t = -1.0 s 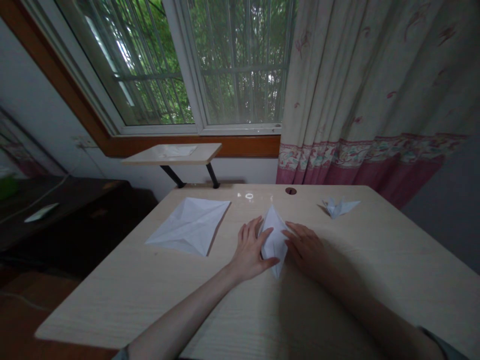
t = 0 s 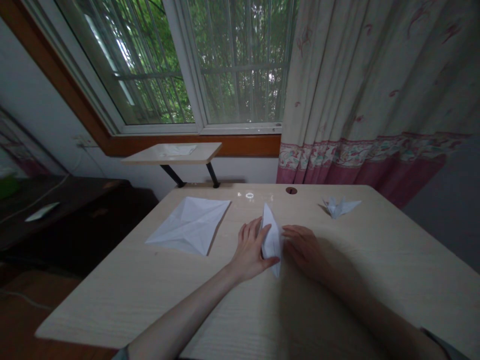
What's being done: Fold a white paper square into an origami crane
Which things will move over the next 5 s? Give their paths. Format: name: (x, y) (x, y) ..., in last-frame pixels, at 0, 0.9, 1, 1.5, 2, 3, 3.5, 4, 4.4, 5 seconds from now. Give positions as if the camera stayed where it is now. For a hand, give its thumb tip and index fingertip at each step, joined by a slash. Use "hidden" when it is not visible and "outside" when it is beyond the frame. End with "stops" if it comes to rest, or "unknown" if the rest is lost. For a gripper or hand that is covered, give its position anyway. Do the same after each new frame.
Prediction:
left hand: (276, 262)/(271, 227) (257, 230)/(259, 228) (256, 231)/(260, 234) (265, 240)/(267, 236) (266, 241)/(270, 235) (262, 239)/(265, 232) (265, 237)/(269, 235) (263, 241)/(269, 237) (273, 254)/(273, 239) (281, 284)/(274, 241)

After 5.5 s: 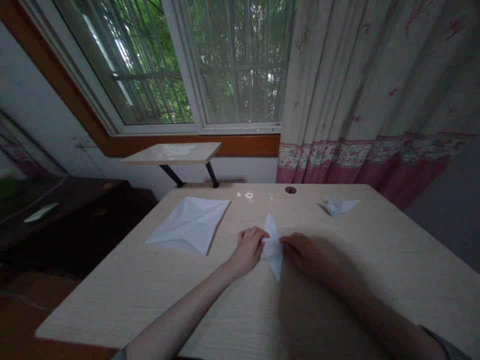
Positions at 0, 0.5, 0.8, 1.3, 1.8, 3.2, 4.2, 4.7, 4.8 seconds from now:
diamond-shaped folded white paper: (273, 246) (273, 245) (273, 244) (273, 244) (273, 245) (272, 251) (270, 236) (274, 238) (274, 239)
left hand: (262, 242)/(270, 239) (262, 243)/(270, 239) (260, 244)/(269, 239) (258, 253)/(270, 238) (261, 250)/(271, 239) (277, 276)/(268, 246) (260, 244)/(268, 238) stops
right hand: (289, 247)/(281, 244) (288, 266)/(279, 270) (285, 277)/(280, 286) (289, 247)/(279, 239) (289, 246)/(279, 240) (289, 250)/(274, 240) (289, 245)/(279, 241) (288, 248)/(278, 244) (287, 250)/(278, 247)

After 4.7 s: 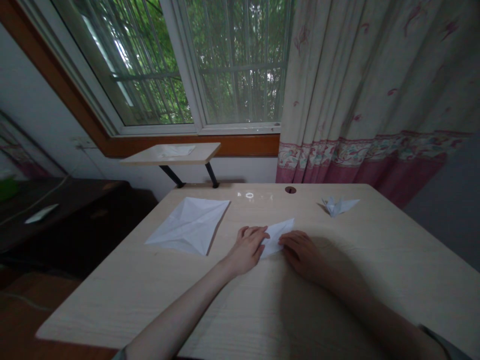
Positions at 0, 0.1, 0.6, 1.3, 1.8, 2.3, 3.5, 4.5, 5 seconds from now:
left hand: (262, 246)/(271, 239) (260, 247)/(271, 240) (268, 249)/(273, 249) (271, 250)/(274, 247) (273, 250)/(273, 245) (265, 252)/(272, 246) (274, 252)/(272, 243) (272, 249)/(266, 242) (272, 252)/(267, 238)
right hand: (288, 248)/(278, 244) (287, 250)/(278, 247) (285, 248)/(284, 250) (288, 246)/(287, 249) (287, 245)/(284, 248) (294, 248)/(284, 246) (296, 247)/(280, 239) (292, 250)/(279, 249) (295, 247)/(284, 246)

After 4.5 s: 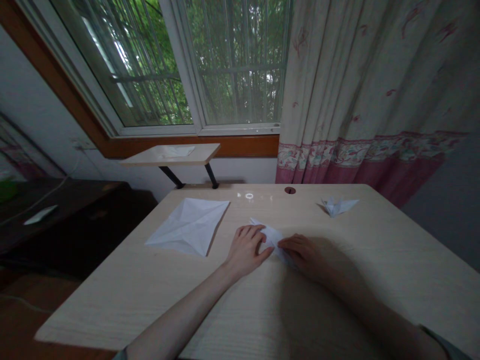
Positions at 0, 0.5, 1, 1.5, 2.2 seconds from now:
left hand: (271, 249)/(266, 243) (272, 253)/(267, 239) (263, 245)/(273, 240) (268, 248)/(273, 241) (274, 253)/(276, 244)

